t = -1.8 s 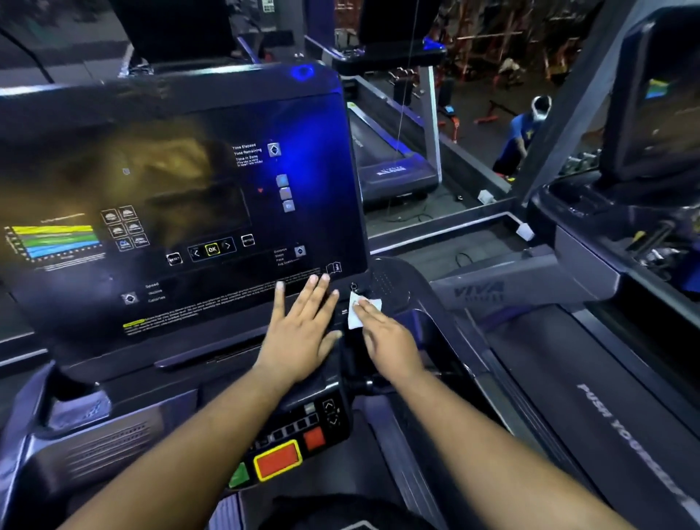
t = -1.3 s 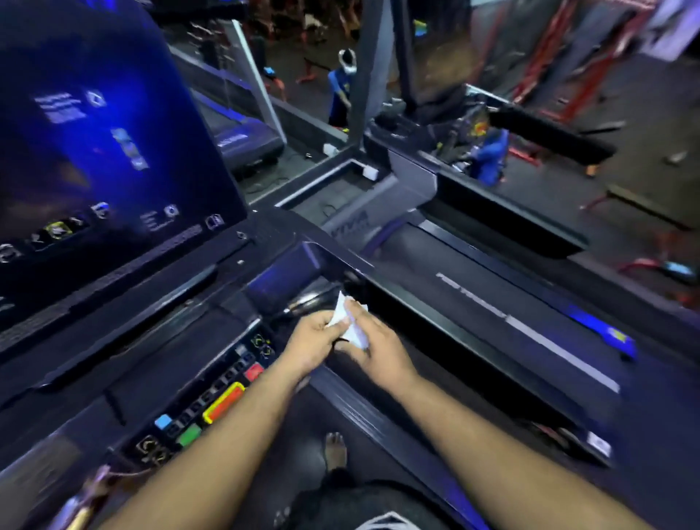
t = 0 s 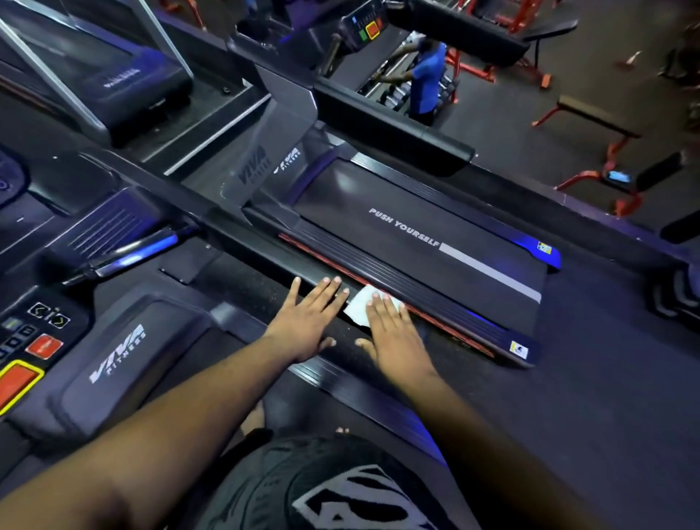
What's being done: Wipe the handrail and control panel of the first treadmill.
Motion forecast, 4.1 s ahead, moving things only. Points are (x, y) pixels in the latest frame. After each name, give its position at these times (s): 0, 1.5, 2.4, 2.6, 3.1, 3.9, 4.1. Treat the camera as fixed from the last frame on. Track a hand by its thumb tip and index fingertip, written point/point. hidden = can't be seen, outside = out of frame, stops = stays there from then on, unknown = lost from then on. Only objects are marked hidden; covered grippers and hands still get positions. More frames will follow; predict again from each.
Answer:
white folded wipe: (371, 307) (342, 292) (285, 258) (279, 257) (240, 237) (252, 244) (283, 260)
left hand: (335, 339)/(342, 285) (283, 324)/(309, 272) (232, 287)/(243, 232) (216, 272)/(224, 218) (199, 262)/(201, 208) (202, 267)/(206, 214) (228, 281)/(237, 230)
right hand: (360, 339)/(374, 305) (299, 319)/(336, 283) (254, 283)/(282, 249) (262, 285)/(278, 249) (226, 270)/(239, 226) (243, 282)/(249, 233) (270, 297)/(279, 249)

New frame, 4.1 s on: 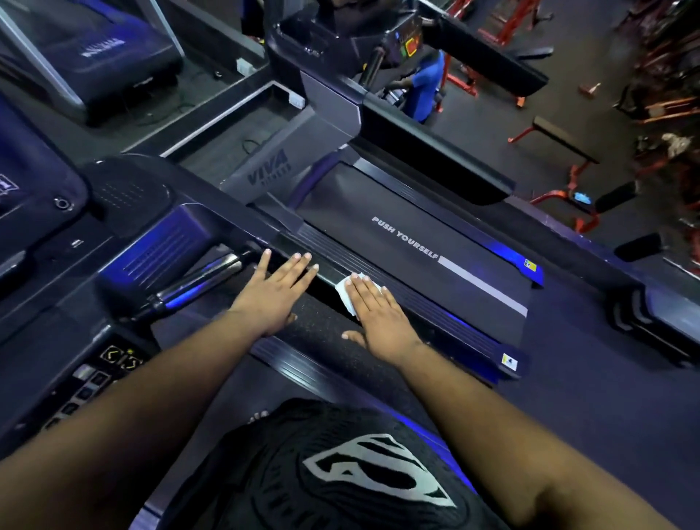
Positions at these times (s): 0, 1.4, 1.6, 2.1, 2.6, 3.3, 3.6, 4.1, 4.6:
white folded wipe: (357, 294) (456, 364) (432, 361) (419, 354) (395, 337) (367, 302) (335, 302) (306, 287) (321, 272)
left hand: (296, 313)/(311, 260) (388, 370)/(404, 321) (388, 369)/(404, 321) (374, 360)/(379, 309) (334, 341)/(354, 297) (289, 322)/(303, 273) (263, 306)/(277, 260) (232, 292)/(248, 245) (235, 285)/(251, 238)
right hand: (343, 332)/(352, 282) (475, 395)/(450, 371) (450, 393)/(424, 374) (438, 385)/(412, 366) (415, 373)/(390, 349) (386, 338)/(363, 310) (356, 333)/(333, 314) (329, 316)/(309, 298) (339, 319)/(316, 281)

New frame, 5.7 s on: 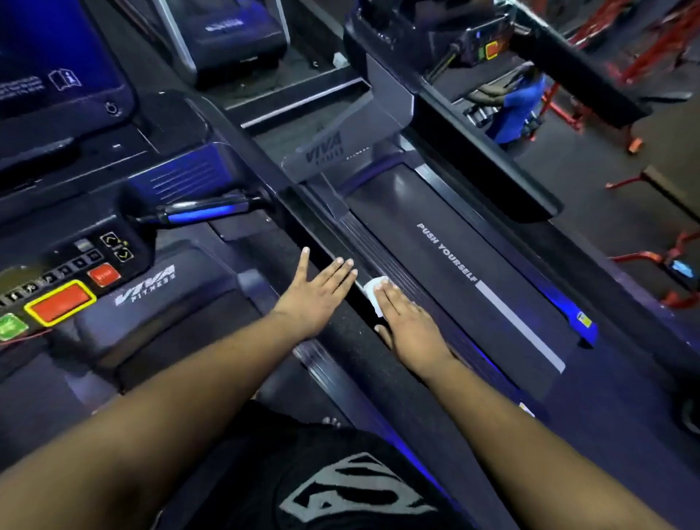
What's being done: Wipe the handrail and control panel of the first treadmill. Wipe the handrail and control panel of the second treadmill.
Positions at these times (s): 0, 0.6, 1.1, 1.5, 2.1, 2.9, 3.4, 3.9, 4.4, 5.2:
white folded wipe: (378, 295) (463, 393) (552, 529) outside outside outside outside outside outside (695, 490)
left hand: (326, 304)/(351, 267) (401, 388)/(437, 349) (528, 516)/(526, 510) outside outside outside outside outside outside (689, 494)/(680, 489)
right hand: (379, 326)/(380, 286) (463, 423)/(452, 387) outside outside outside outside outside outside outside outside/(695, 483)

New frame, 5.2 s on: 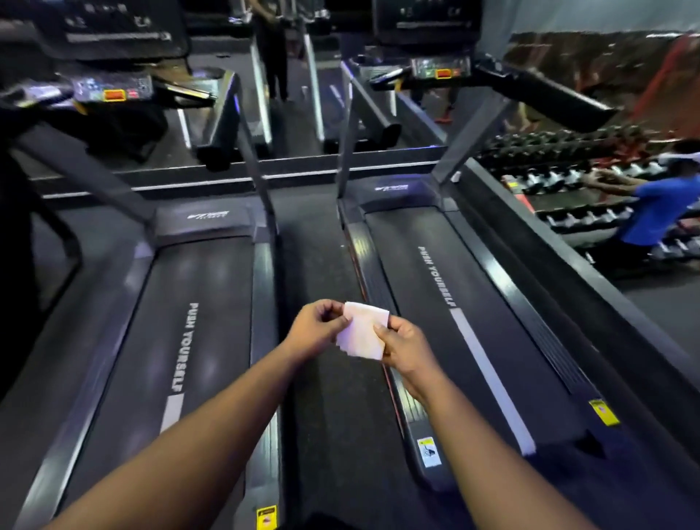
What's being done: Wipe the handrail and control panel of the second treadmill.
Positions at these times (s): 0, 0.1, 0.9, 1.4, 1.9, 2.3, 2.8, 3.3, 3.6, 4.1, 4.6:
white folded wipe: (363, 330) (354, 320) (281, 211) (221, 140) (230, 136) (227, 128) (224, 114) (232, 116) (230, 122) (227, 108) (231, 115)
left hand: (346, 321)/(345, 319) (336, 310)/(335, 308) (247, 200)/(248, 197) (204, 127)/(196, 121) (210, 134)/(204, 130) (209, 134)/(205, 128) (215, 131)/(207, 123) (216, 132)/(209, 122) stops
right hand: (374, 329)/(367, 323) (365, 316)/(357, 312) (285, 205)/(278, 203) (215, 142)/(221, 144) (220, 136)/(228, 143) (219, 130)/(227, 136) (220, 110)/(226, 120) (225, 109)/(231, 119) (225, 123)/(227, 130) (224, 103)/(227, 114) (224, 115)/(229, 120)

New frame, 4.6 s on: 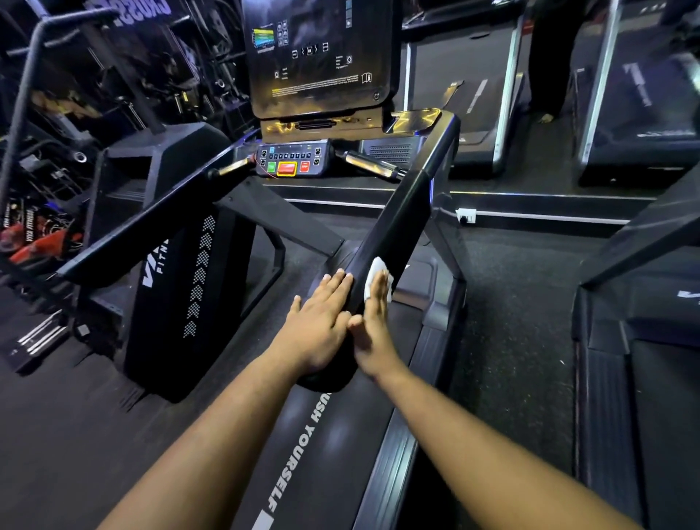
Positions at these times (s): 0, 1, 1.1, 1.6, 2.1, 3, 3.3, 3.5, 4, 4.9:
white folded wipe: (378, 280) (394, 275) (384, 289) (374, 286) (372, 282) (407, 222) (422, 196) (412, 215) (404, 246) (413, 216)
left hand: (344, 312)/(349, 272) (352, 307)/(352, 266) (353, 306)/(351, 266) (353, 306)/(351, 265) (354, 305)/(352, 265) (392, 256)/(384, 224) (381, 265)/(381, 227) (382, 265)/(381, 226) (382, 263)/(381, 226) (389, 251)/(385, 215)
right hand: (351, 306)/(380, 272) (374, 284)/(395, 270) (360, 313)/(379, 282) (354, 318)/(371, 279) (356, 302)/(374, 266) (395, 232)/(403, 222) (418, 192)/(423, 198) (405, 217)/(408, 214) (390, 263)/(397, 244) (402, 233)/(407, 215)

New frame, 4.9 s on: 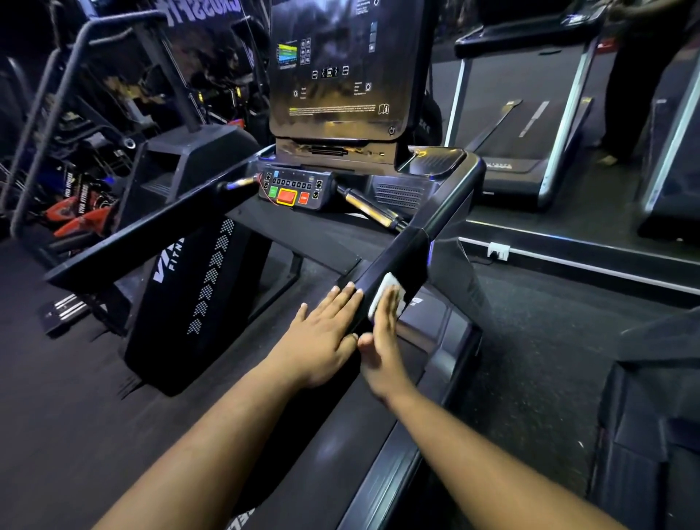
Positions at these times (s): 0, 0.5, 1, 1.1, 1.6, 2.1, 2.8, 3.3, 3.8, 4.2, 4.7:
white folded wipe: (387, 297) (390, 279) (403, 265) (406, 256) (428, 241) (432, 234) (426, 224) (436, 210) (450, 189) (454, 207) (444, 240)
left hand: (355, 332)/(359, 286) (363, 320)/(366, 275) (371, 311)/(371, 268) (375, 307)/(373, 264) (392, 285)/(391, 247) (397, 279)/(395, 242) (405, 269)/(403, 232) (419, 251)/(417, 216) stops
right hand: (361, 326)/(387, 288) (364, 335)/(378, 272) (390, 337)/(390, 263) (398, 318)/(398, 252) (408, 293)/(421, 232) (413, 277)/(429, 224) (423, 275)/(411, 222) (434, 254)/(423, 207) (442, 220)/(433, 188) (435, 227)/(451, 204) (427, 247)/(446, 240)

